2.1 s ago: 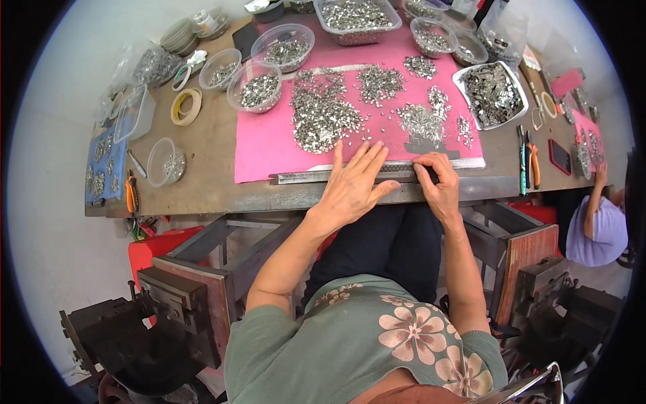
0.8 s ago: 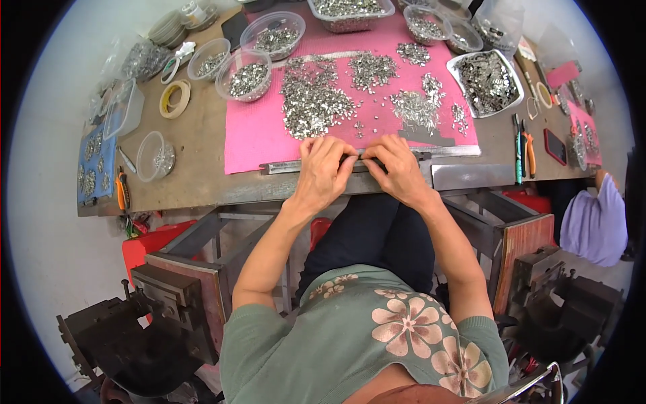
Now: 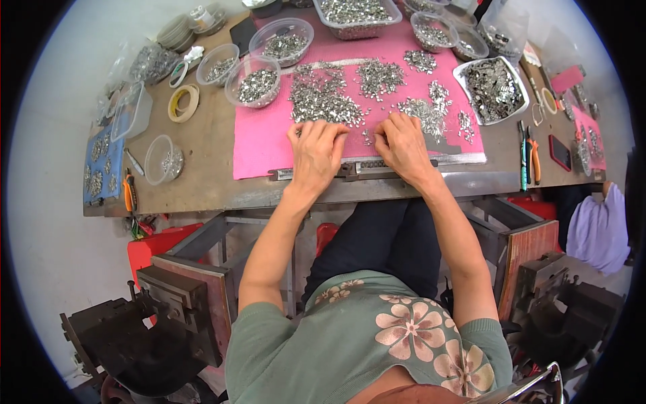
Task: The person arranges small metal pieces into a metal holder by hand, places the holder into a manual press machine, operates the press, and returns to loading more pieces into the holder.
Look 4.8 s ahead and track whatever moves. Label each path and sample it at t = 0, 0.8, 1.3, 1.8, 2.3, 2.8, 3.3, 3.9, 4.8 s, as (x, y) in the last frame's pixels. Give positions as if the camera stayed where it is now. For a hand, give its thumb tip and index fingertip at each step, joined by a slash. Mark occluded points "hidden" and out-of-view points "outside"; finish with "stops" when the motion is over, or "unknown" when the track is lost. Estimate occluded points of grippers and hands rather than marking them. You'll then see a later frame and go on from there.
left hand: (343, 135)/(344, 130) (348, 143)/(343, 141) (344, 144)/(342, 140) (353, 152)/(353, 149) (373, 168)/(372, 163) (370, 165)/(372, 160) (373, 166)/(369, 155) (341, 134)/(341, 128) (379, 167)/(380, 161)
right hand: (379, 137)/(382, 133) (379, 171)/(379, 166) (381, 166)/(380, 161) (363, 121)/(367, 118) (376, 127)/(379, 124) (372, 125)/(373, 121) (386, 168)/(389, 163) (358, 125)/(363, 122) (392, 167)/(396, 162)

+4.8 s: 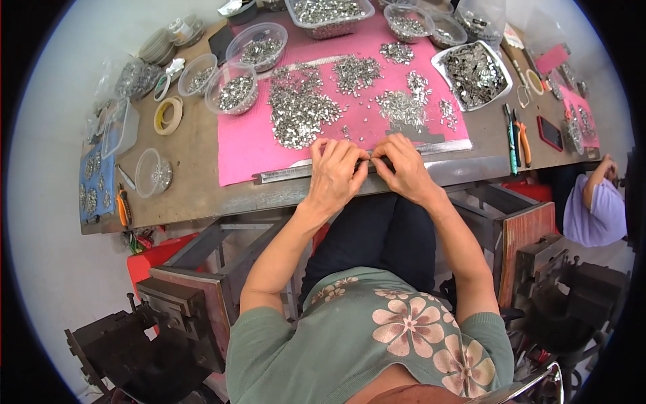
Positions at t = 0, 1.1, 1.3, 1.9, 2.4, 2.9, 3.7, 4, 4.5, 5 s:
left hand: (363, 163)/(363, 157) (343, 138)/(343, 134) (366, 161)/(367, 156) (376, 157)/(372, 147) (340, 182)/(322, 167) (342, 181)/(326, 169) (338, 160)/(334, 131) (329, 156)/(326, 127) (379, 163)/(365, 124) (341, 145)/(327, 118)
right hand: (377, 161)/(380, 156) (363, 123)/(366, 120) (382, 156)/(386, 150) (403, 157)/(403, 148) (398, 176)/(408, 157) (401, 175)/(411, 158) (398, 156)/(399, 137) (371, 135)/(367, 115) (377, 138)/(367, 120) (387, 129)/(378, 118)

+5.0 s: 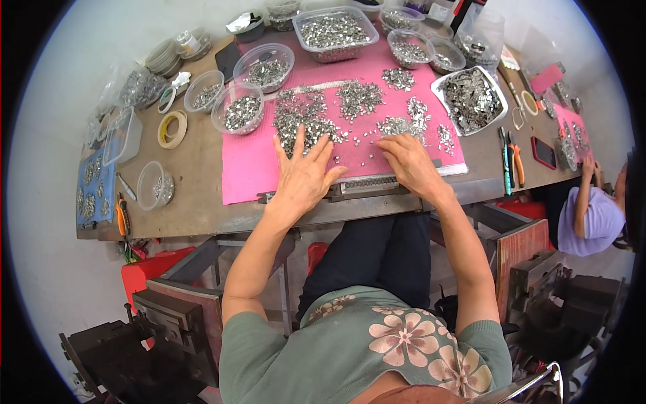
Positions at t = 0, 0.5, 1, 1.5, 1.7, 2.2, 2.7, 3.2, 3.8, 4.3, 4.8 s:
left hand: (343, 169)/(330, 142) (355, 147)/(349, 140) (356, 146)/(352, 139) (355, 145)/(351, 141) (354, 147)/(351, 143) (352, 157)/(349, 153) (345, 174)/(344, 170) (341, 186)/(342, 180) (354, 180)/(347, 170) (342, 172)/(345, 168) (362, 164)/(356, 139)
right hand: (387, 154)/(379, 143) (380, 144)/(373, 135) (373, 144)/(374, 139) (378, 151)/(377, 145) (375, 152)/(375, 146) (376, 156)/(377, 153) (374, 162)/(374, 158) (358, 186)/(359, 181) (365, 162)/(366, 160) (365, 179)/(364, 175) (376, 158)/(368, 139)

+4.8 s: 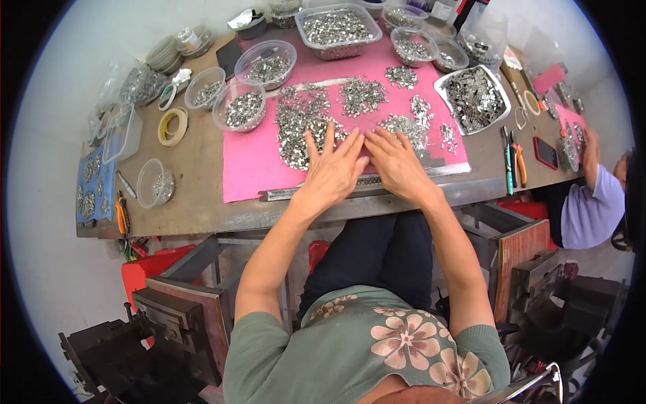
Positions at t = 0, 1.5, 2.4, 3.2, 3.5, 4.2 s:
left hand: (363, 161)/(357, 136) (361, 184)/(358, 178) (364, 167)/(362, 164) (322, 150)/(324, 142) (360, 148)/(344, 123) (354, 154)/(353, 151)
right hand: (378, 156)/(369, 136) (376, 182)/(376, 176) (362, 135)/(365, 132) (385, 177)/(384, 174) (382, 145)/(377, 128) (380, 145)/(377, 139)

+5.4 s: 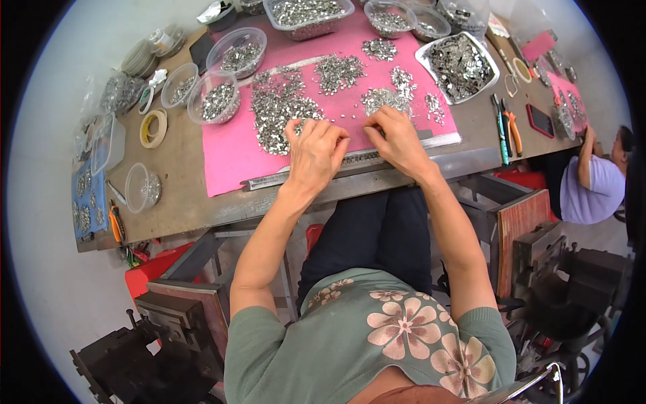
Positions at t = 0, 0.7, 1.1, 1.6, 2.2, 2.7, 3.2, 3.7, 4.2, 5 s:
left hand: (344, 139)/(341, 135) (359, 162)/(358, 154) (363, 161)/(361, 154) (365, 157)/(362, 149) (337, 142)/(333, 139) (339, 140)/(336, 137) (341, 148)/(339, 144) (338, 136)/(337, 132) (355, 162)/(352, 156) (267, 196)/(258, 179)
right hand: (367, 130)/(369, 126) (378, 156)/(378, 150) (351, 116)/(354, 113) (379, 146)/(381, 144) (371, 134)/(370, 132) (374, 134)/(374, 131) (384, 153)/(383, 150) (379, 152)/(378, 147) (379, 153)/(381, 147) (405, 144)/(406, 139)

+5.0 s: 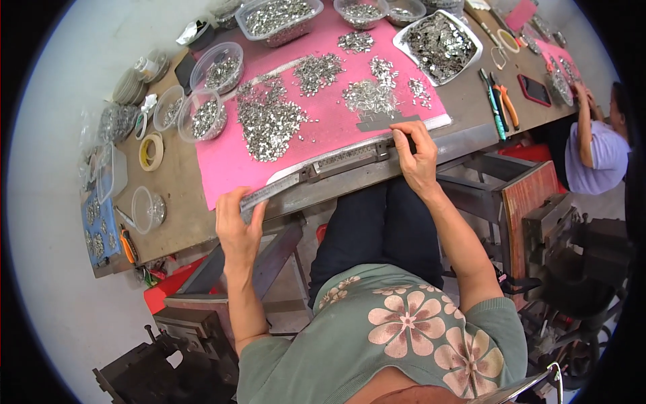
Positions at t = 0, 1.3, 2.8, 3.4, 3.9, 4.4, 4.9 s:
long narrow metal holder: (319, 170) (359, 170) (348, 164) stops
left hand: (261, 204)/(249, 188) (353, 178)/(360, 155) (332, 95)/(336, 92) (345, 125)/(342, 119) (349, 123)/(344, 119) (349, 126)/(347, 123) (358, 155)/(359, 150)
right hand: (394, 132)/(394, 127) (383, 58)/(379, 51) (408, 130)/(408, 125) (407, 130)/(409, 125) (396, 135)/(396, 133) (375, 152)/(376, 147) (388, 144)/(380, 140)

